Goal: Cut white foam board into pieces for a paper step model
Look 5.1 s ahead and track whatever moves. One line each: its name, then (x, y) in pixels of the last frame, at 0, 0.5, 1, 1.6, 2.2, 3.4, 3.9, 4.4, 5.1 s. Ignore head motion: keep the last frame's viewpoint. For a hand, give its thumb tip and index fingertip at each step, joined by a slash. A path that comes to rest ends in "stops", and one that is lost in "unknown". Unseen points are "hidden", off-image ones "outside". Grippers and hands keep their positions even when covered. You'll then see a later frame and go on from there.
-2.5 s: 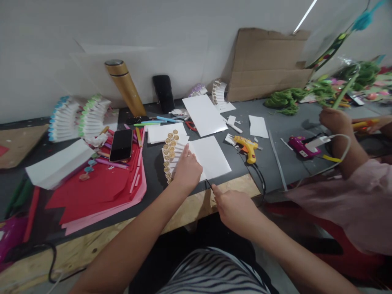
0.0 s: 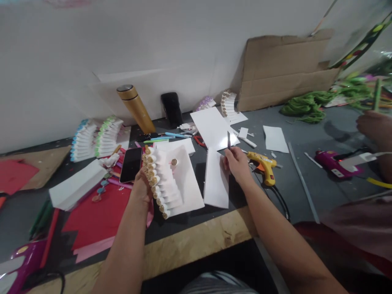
craft knife: (229, 141) (222, 147) (206, 164) (219, 147) (222, 148) (229, 143) (226, 144) (228, 143) (224, 145)
white paper step model with gold circles: (164, 180) (172, 179) (180, 179) (193, 161) (191, 147) (67, 135) (69, 137) (72, 142) (72, 142)
wider white foam board piece: (187, 181) (194, 180) (201, 179) (212, 163) (207, 155) (211, 150) (210, 151) (211, 152) (194, 170)
narrower white foam board piece: (217, 178) (211, 191) stops
right hand: (225, 150)/(226, 153) (219, 155)/(219, 155) (202, 172)/(208, 173) (214, 155)/(216, 156) (214, 154)/(218, 157) (219, 151)/(221, 151) (217, 153)/(219, 151) (219, 152)/(220, 151) (219, 150)/(215, 154)

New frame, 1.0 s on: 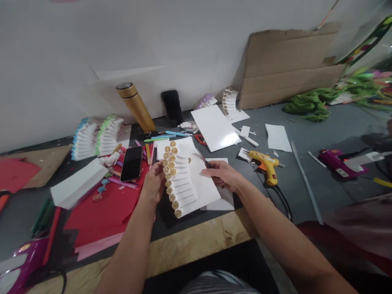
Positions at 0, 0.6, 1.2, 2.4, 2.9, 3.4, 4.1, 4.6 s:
craft knife: (206, 163) (221, 146) (223, 147) (231, 142) (228, 142) (230, 142) (225, 143) (237, 141)
white paper step model with gold circles: (180, 178) (194, 160) (192, 146) (67, 133) (69, 136) (71, 141) stops
wider white foam board piece: (202, 178) (213, 162) (208, 154) (212, 148) (211, 150) (212, 151) (195, 169) (202, 154)
left hand: (172, 169)/(167, 162) (178, 176)/(177, 166) (187, 173)/(182, 165) (62, 149)/(61, 147) unknown
right hand: (202, 171)/(209, 172) (216, 154)/(217, 155) (215, 153)/(220, 156) (220, 150)/(222, 149) (218, 152)/(221, 150) (220, 151)/(222, 150) (220, 149)/(216, 153) (224, 148)/(228, 146)

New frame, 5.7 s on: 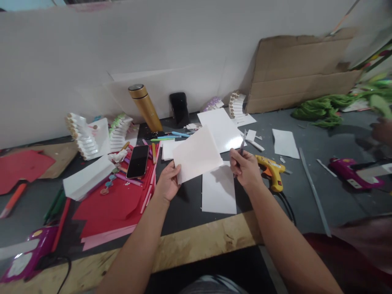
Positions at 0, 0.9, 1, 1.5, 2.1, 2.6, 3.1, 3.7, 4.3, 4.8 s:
craft knife: (243, 145) (242, 147) (242, 147) (235, 147) (236, 147) (239, 146) (223, 152) (219, 165) (225, 163) (215, 149)
wider white foam board piece: (197, 155) (208, 145) (209, 144) (202, 148) (203, 150) (205, 153) (192, 156) (185, 189) (188, 194) (186, 184)
narrower white foam board piece: (219, 189) (219, 189) (219, 189) (219, 189) (219, 189) (219, 189) (219, 189) (219, 189) (217, 196) (204, 181)
left hand: (184, 166)/(183, 159) (201, 175)/(201, 174) (198, 173)/(198, 169) (181, 163)/(185, 168) (179, 164)/(184, 168) (184, 166)/(182, 160) (178, 161)/(176, 156) (180, 168)/(181, 157) (185, 172)/(186, 163) (176, 164)/(175, 163)
right hand: (233, 149)/(235, 155) (229, 151)/(230, 156) (230, 150)/(231, 155) (224, 153)/(229, 160) (224, 153)/(231, 161) (228, 151)/(232, 156) (219, 155)/(219, 163) (213, 171)/(214, 171) (220, 173)/(231, 170) (208, 156)/(211, 157)

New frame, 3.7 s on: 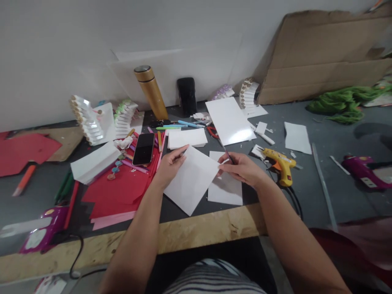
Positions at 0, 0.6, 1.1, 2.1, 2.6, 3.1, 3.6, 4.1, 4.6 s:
craft knife: (228, 156) (234, 154) (225, 139) (252, 139) (251, 138) (247, 140) (237, 154) (223, 159) (235, 133)
wider white foam board piece: (192, 179) (194, 184) (194, 173) (196, 185) (201, 193) (202, 189) (196, 178) (207, 186) (206, 183)
narrower white foam board piece: (225, 181) (226, 186) (215, 170) (222, 134) (219, 132) stops
left hand: (187, 158)/(188, 146) (192, 161)/(193, 153) (184, 153)/(181, 152) (194, 160)/(198, 157) (194, 160)/(200, 150) (216, 218)/(206, 172) (207, 196)/(205, 166) (216, 178)/(197, 155) (201, 175)/(197, 162)
right hand: (222, 162)/(223, 162) (227, 165)/(239, 162) (217, 147)/(220, 148) (238, 137)/(244, 142) (237, 139)/(241, 139) (236, 140)/(239, 138) (234, 162)/(232, 164) (221, 166)/(220, 160) (231, 139)/(241, 133)

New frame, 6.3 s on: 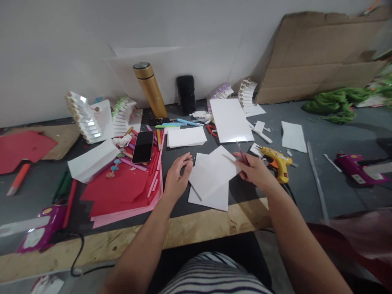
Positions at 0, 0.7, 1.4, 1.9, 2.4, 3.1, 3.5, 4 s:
craft knife: (243, 156) (249, 180) (230, 171) (233, 173) hidden hidden hidden (241, 160)
wider white foam board piece: (209, 186) (209, 186) (204, 166) (204, 164) (206, 159) stops
narrower white foam board piece: (214, 172) (220, 191) (223, 179) (223, 182) (216, 178) stops
left hand: (189, 163)/(190, 155) (200, 203)/(199, 178) (197, 191)/(195, 180) (191, 190)/(192, 178) (189, 190)/(190, 176) (175, 193)/(188, 176) (201, 196)/(203, 182) (200, 191)/(202, 182)
right hand: (235, 162)/(233, 155) (237, 188)/(244, 172) (225, 185)/(231, 169) (228, 201)/(223, 172) (219, 197)/(213, 171) (218, 196)/(211, 171) (217, 197)/(211, 171) (247, 164)/(246, 156)

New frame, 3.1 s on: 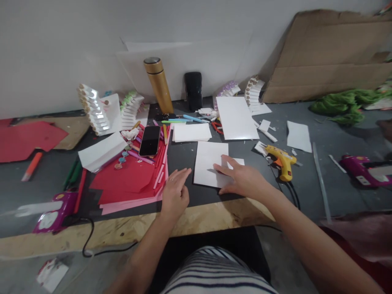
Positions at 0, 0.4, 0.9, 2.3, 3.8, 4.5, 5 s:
craft knife: hidden hidden (246, 157) (229, 152) (264, 170) hidden hidden
wider white foam board piece: (211, 156) (211, 156) (211, 156) (211, 156) (211, 170) (209, 185) (209, 185)
left hand: (181, 185)/(193, 169) (206, 189)/(207, 176) (204, 185)/(206, 176) (204, 185)/(206, 176) (229, 183)/(215, 171) (202, 180)/(194, 164) (205, 168)/(196, 155)
right hand: (221, 191)/(215, 166) (221, 191)/(215, 167) (252, 161)/(251, 153) (231, 159)/(233, 161) unknown

